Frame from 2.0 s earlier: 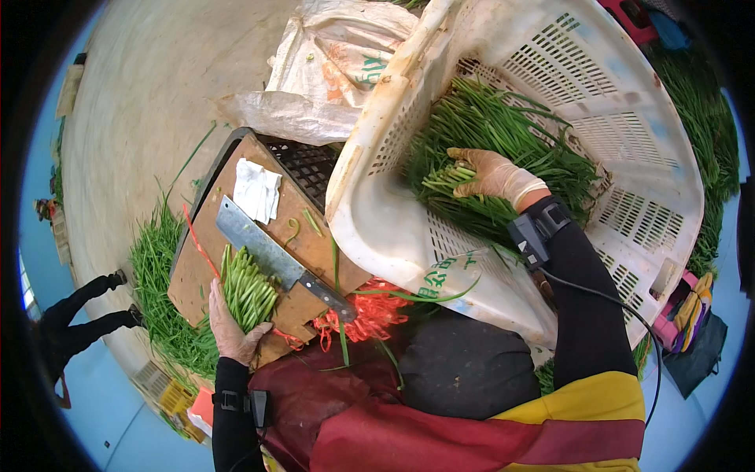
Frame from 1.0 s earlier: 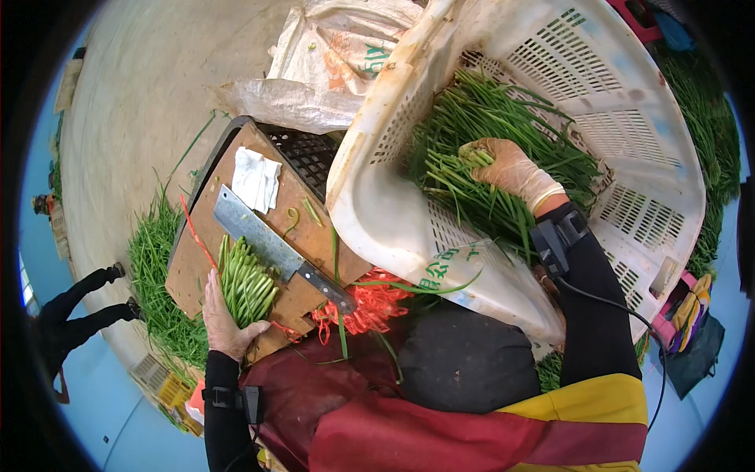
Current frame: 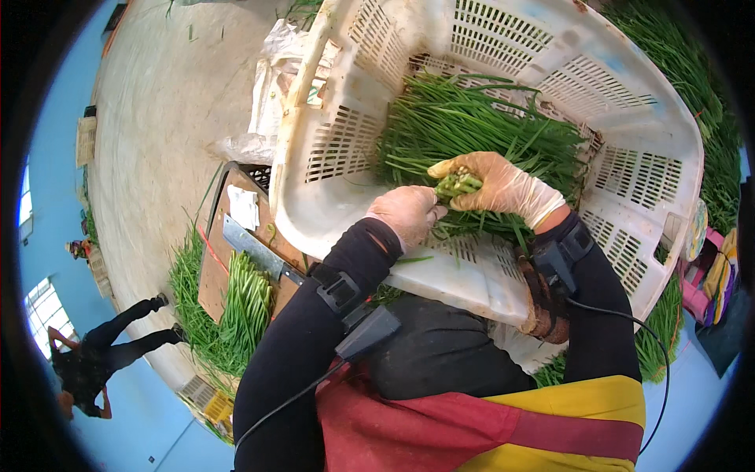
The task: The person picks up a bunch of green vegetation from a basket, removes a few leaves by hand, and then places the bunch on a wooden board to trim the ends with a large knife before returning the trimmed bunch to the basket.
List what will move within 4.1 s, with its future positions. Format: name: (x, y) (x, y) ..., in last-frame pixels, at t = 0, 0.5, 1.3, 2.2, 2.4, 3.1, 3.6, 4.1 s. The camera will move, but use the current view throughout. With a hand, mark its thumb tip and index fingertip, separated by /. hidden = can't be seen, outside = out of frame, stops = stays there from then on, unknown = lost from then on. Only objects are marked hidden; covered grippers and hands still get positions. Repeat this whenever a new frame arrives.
bunch of green chives: (478, 191) (482, 196) (555, 189) (497, 336) (493, 353) (433, 460) outside hidden
left hand: (443, 214)/(426, 209) (443, 225)/(430, 223) (416, 238)/(413, 234) (452, 296)/(440, 265) (411, 322)/(392, 294) outside outside/(122, 416) (210, 431)/(192, 404)
right hand: (452, 209)/(431, 171) (447, 205)/(443, 183) (604, 175)/(606, 135) (504, 325)/(540, 260) (541, 345)/(596, 280) (377, 451)/(364, 468) unknown

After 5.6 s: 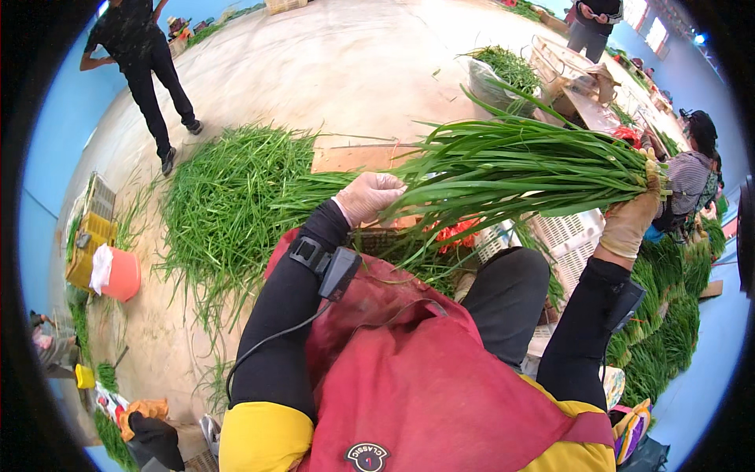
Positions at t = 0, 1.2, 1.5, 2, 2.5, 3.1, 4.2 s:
bunch of green chives: (531, 165) (509, 173) (509, 178) (504, 187) (498, 198) (481, 203) (489, 180)
left hand: (403, 191)/(405, 196) (433, 214)/(430, 208) (441, 209)/(434, 218) (449, 217)/(448, 230) (448, 227)/(433, 226) (409, 239)/(410, 241) (278, 215)/(279, 221)
right hand: (650, 166)/(644, 149) (610, 158)/(604, 144) (603, 159)/(598, 143) (593, 163)/(590, 147) (587, 174)/(585, 158) (570, 173)/(561, 153) (606, 184)/(601, 171)

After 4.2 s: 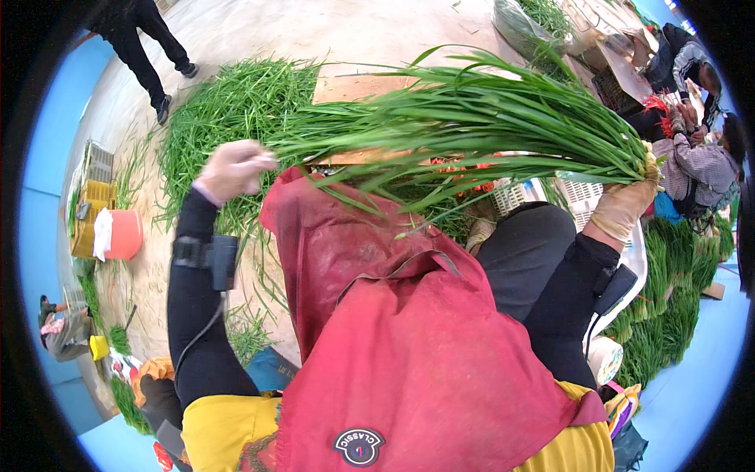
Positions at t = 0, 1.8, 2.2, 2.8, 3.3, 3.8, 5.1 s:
bunch of green chives: (519, 124) (479, 123) (482, 132) (497, 114) (496, 118) (514, 133) (508, 142)
left hand: (267, 158)/(269, 165) (176, 171)/(191, 174) (161, 183)/(169, 181) (224, 314)/(202, 300) (321, 171)/(321, 152) (438, 168)/(438, 170) (358, 182)/(349, 193)
right hand: (650, 158)/(646, 142) (614, 129)/(613, 117) (608, 124)/(611, 110) (622, 109)/(618, 94) (633, 130)/(631, 108) (596, 125)/(600, 106) (650, 170)/(645, 148)

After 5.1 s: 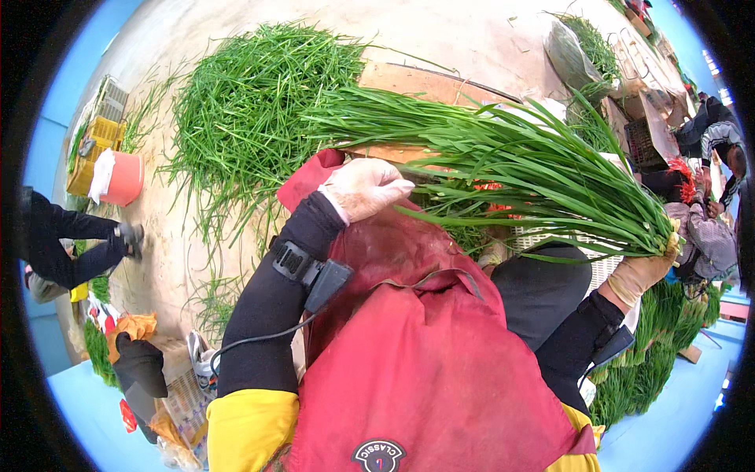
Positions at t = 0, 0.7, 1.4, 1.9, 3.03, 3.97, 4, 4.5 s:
bunch of green chives: (549, 177) (552, 186) (558, 193) (558, 196) (564, 180) (558, 167) (560, 168) (543, 162)
left hand: (406, 189)/(391, 196) (458, 191)/(455, 177) (514, 198)/(512, 192) (538, 213)/(537, 205) (316, 104)/(322, 103) (260, 193)/(264, 192) (245, 203)/(247, 203) (285, 188)/(288, 170)
right hand: (670, 242)/(671, 220) (666, 242)/(668, 219) (656, 224)/(658, 203) (650, 215)/(652, 185) (668, 249)/(667, 228) (663, 235)/(661, 218) (663, 232)/(661, 216) (660, 220)/(661, 205)

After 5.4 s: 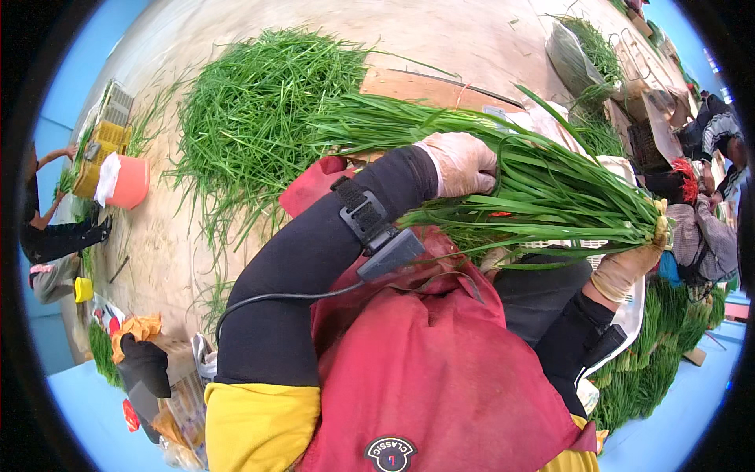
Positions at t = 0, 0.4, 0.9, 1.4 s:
bunch of green chives: (554, 195) (558, 196) (546, 182) (541, 177)
single green chive stalk: hidden hidden (409, 167) (339, 219)
left hand: (488, 187)/(487, 178) (499, 194)/(500, 183) (357, 169)/(357, 172) (274, 256)/(270, 252)

